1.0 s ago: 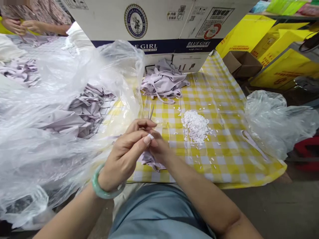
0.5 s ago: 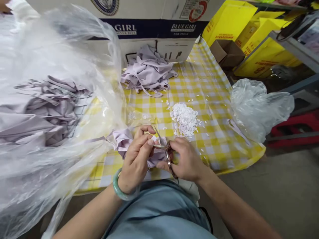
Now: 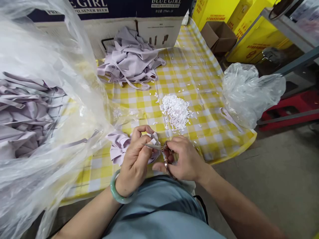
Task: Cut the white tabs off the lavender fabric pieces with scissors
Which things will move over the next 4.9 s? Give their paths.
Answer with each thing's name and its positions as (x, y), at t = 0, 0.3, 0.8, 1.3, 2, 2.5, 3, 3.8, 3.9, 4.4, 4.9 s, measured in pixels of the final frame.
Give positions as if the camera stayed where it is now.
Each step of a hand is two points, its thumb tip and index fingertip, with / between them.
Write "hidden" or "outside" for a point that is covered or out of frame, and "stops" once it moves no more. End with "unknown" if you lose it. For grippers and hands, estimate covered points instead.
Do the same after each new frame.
metal scissors: (163, 149) (164, 150) (175, 145) (140, 160) (114, 108) (146, 152) stops
lavender fabric piece: hidden hidden hidden hidden hidden hidden hidden (39, 146) (32, 146) outside (32, 127)
large clear plastic bag: (45, 113) (45, 113) (45, 113) (45, 113) (45, 113) outside outside outside outside hidden hidden
left hand: (149, 141)/(154, 157) (152, 142)/(158, 154) (168, 134)/(169, 148) (132, 156)/(137, 146) (109, 108)/(119, 103) (47, 176)/(40, 170) (15, 223)/(25, 226) (31, 189)/(40, 192) (33, 185)/(49, 184) outside/(24, 177) (89, 120)/(113, 130)
right hand: (152, 166)/(171, 160) (154, 164)/(172, 160) (169, 149)/(182, 156) (146, 163)/(140, 152) (115, 118)/(111, 116) (145, 147)/(144, 151) outside/(6, 123) (80, 116)/(57, 110) (84, 114)/(59, 107) (78, 184)/(46, 186) (101, 174)/(97, 169)

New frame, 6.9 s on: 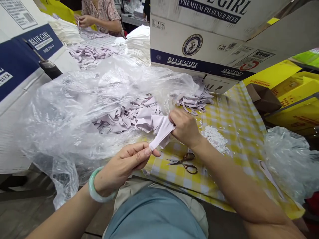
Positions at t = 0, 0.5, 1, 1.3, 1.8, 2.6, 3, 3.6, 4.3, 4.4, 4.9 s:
metal scissors: (182, 162) (182, 162) (182, 162) (188, 165) (197, 159) (212, 157) (216, 152) (211, 154) (206, 167) stops
lavender fabric piece: (157, 124) (157, 125) (156, 127) (151, 134) (164, 148) (174, 136) (173, 136) (175, 134) (178, 136) (179, 136) (181, 136)
right hand: (172, 118)/(170, 122) (168, 151)/(164, 148) (194, 164)/(193, 165) (199, 169)/(196, 168) (201, 165)/(201, 163) (202, 156)/(203, 154) (212, 157)/(209, 149) (198, 154)/(202, 154) (199, 173)/(212, 178) (199, 173)/(213, 179) (201, 171)/(213, 179)

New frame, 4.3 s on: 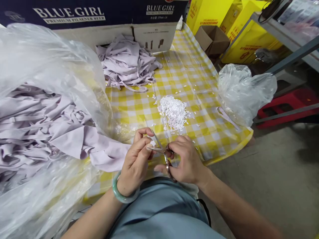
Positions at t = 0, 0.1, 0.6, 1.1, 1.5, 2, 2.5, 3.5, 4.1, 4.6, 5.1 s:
metal scissors: (164, 151) (164, 151) (167, 148) (169, 147) (182, 146) (159, 156) (115, 167) (97, 147) (91, 164) (111, 151) (162, 144)
lavender fabric piece: (95, 147) (96, 146) (100, 145) (101, 144) (108, 143) (96, 153) (111, 158) (102, 158) (105, 179) (114, 174) (116, 154)
left hand: (150, 143)/(156, 156) (150, 143)/(156, 154) (153, 143)/(158, 154) (156, 143)/(161, 153) (167, 138)/(168, 150) (162, 166)/(166, 162) (95, 154)/(101, 152) (91, 156)/(100, 159) (91, 162)/(104, 172) (106, 142)/(116, 152) (150, 137)/(157, 148)
right hand: (154, 166)/(172, 160) (154, 167)/(173, 161) (154, 164)/(172, 161) (157, 160)/(174, 161) (170, 150)/(184, 158) (157, 159)/(166, 150) (131, 157)/(130, 149) (112, 143)/(115, 140) (108, 158)/(115, 152) (115, 158)/(124, 149) (155, 161)/(171, 158)

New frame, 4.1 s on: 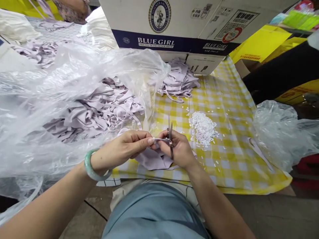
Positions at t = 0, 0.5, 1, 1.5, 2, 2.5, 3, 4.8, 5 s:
metal scissors: (170, 137) (172, 138) (194, 153) (197, 151) (199, 151) (215, 150) (183, 157) (185, 158) (204, 159)
lavender fabric piece: (154, 156) (155, 158) (148, 147) (149, 147) (152, 147) (170, 154) (165, 162) (147, 148) (139, 147)
left hand: (154, 139)/(154, 151) (163, 130)/(166, 140) (189, 140)/(192, 150) (193, 141)/(193, 152) (199, 140)/(200, 150) (183, 131)/(185, 143) (173, 148)/(171, 161) unknown
right hand: (157, 142)/(160, 140) (159, 145)/(164, 141) (184, 162)/(198, 165) (186, 159)/(201, 164) (192, 157)/(205, 165) (197, 155)/(206, 150) (171, 171)/(186, 164) (186, 160)/(187, 156) (190, 157)/(197, 160)

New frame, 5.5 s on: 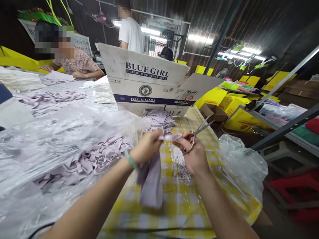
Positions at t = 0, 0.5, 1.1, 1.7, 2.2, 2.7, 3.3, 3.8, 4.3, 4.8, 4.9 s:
metal scissors: (194, 135) (180, 144) (149, 165) (168, 179) (175, 197) (166, 135) (171, 187) (160, 164) (169, 185) (156, 201) (158, 200)
lavender fabric piece: (151, 174) (157, 122) (157, 122) (157, 122) (157, 122) (157, 124) (157, 127) stops
lavender fabric piece: hidden hidden (97, 150) (117, 157) (136, 186) (139, 184) (142, 185) (139, 178) (141, 186) (128, 175) (127, 174)
left hand: (161, 138)/(167, 140) (161, 160)/(161, 161) (123, 166)/(127, 165) (148, 187)/(151, 189) (173, 205)/(170, 227) (145, 191)/(148, 200) (141, 178)/(145, 192) (126, 171)/(126, 186) (135, 180)/(137, 195) (146, 178)/(150, 190) (151, 176)/(154, 189)
right hand: (177, 138)/(184, 139) (172, 145)/(172, 149) (136, 170)/(140, 172) (152, 194)/(161, 192) (167, 203)/(164, 196) (156, 136)/(160, 137) (156, 189)/(162, 185) (147, 173)/(153, 167) (157, 189)/(158, 186) (145, 196)/(148, 195) (147, 199)/(151, 198)

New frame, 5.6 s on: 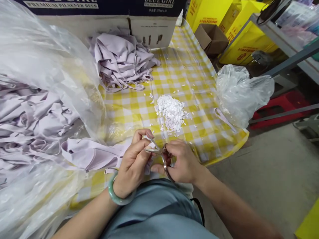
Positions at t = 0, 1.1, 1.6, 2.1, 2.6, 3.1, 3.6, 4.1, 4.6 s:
metal scissors: (162, 152) (180, 142) (174, 145) (123, 145) (140, 137) (167, 142) (166, 143) (168, 143) (180, 149)
lavender fabric piece: (95, 154) (109, 150) (130, 160) (96, 158) (117, 162) (118, 152) (122, 147) (126, 146) (154, 155)
left hand: (149, 144)/(155, 159) (170, 134)/(172, 146) (110, 157)/(115, 150) (95, 167)/(101, 172) (117, 135)/(128, 145) (152, 134)/(156, 148) (157, 136)/(161, 150) (161, 135)/(165, 148) (148, 147)/(149, 150)
right hand: (149, 170)/(168, 163) (172, 147)/(182, 154) (160, 151)/(165, 147) (112, 152)/(114, 148) (120, 153)/(128, 148) (157, 157)/(172, 155) (156, 158)/(172, 155) (160, 154)/(175, 154) (164, 155)/(168, 140)

